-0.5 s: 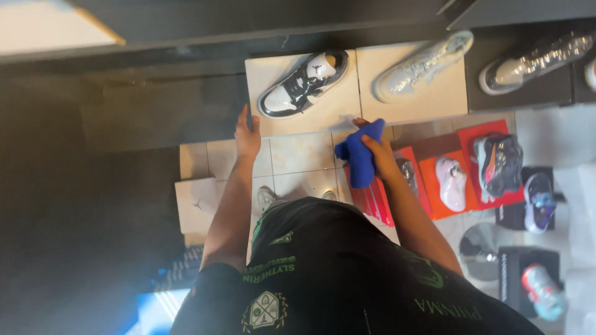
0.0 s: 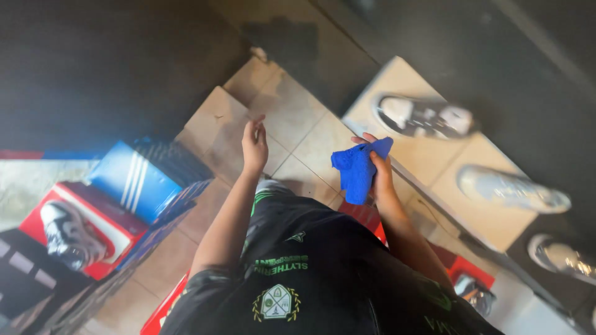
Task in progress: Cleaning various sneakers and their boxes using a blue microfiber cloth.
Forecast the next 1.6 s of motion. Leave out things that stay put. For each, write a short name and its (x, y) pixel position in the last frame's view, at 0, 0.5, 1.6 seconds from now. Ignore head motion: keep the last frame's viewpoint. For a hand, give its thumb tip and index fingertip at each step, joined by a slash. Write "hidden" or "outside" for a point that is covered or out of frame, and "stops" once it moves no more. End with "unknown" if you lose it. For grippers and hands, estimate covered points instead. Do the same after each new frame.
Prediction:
blue microfiber cloth: (358, 168) (271, 176) (218, 122)
left hand: (261, 126)/(262, 116) (200, 219)/(193, 214) (206, 166)/(202, 167)
right hand: (371, 152)/(364, 134) (258, 157)/(255, 151) (201, 126)/(205, 107)

